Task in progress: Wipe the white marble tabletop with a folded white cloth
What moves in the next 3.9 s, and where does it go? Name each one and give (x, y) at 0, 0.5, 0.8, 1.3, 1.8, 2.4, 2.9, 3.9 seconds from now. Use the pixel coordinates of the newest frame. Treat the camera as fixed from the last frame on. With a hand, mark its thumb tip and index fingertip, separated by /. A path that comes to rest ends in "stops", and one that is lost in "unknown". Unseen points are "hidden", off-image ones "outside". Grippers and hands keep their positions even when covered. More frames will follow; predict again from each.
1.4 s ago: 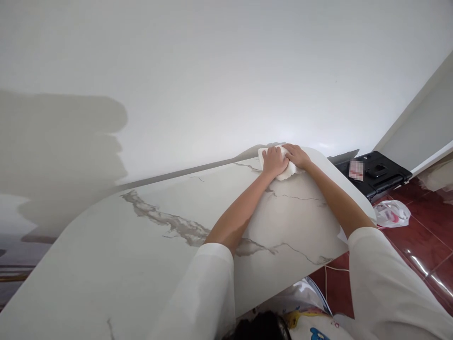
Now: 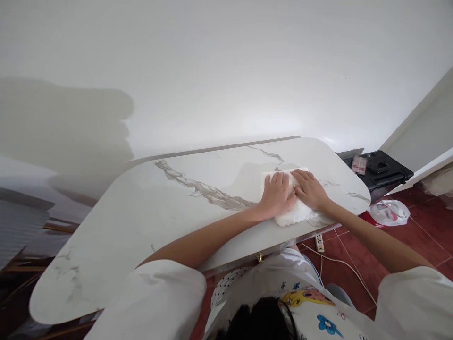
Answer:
folded white cloth: (290, 197) (277, 166) (268, 157) (264, 151) (261, 167) (260, 215) (238, 234) (223, 159)
left hand: (293, 191)/(291, 180) (275, 156)/(276, 156) (270, 146)/(271, 147) (266, 142)/(265, 138) (265, 157)/(266, 155) (265, 204)/(263, 188) (241, 219)/(242, 200) (222, 151)/(224, 146)
right hand: (295, 185)/(290, 173) (280, 156)/(275, 151) (276, 146)/(271, 144) (272, 142)/(269, 137) (270, 156)/(267, 150) (270, 201)/(263, 186) (248, 217)/(242, 200) (229, 148)/(225, 147)

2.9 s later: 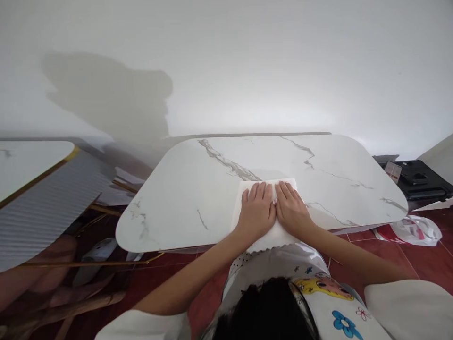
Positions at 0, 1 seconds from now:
folded white cloth: (268, 215) (255, 146)
left hand: (272, 202)/(273, 186) (257, 138)/(258, 134)
right hand: (279, 202)/(273, 186) (263, 136)/(259, 135)

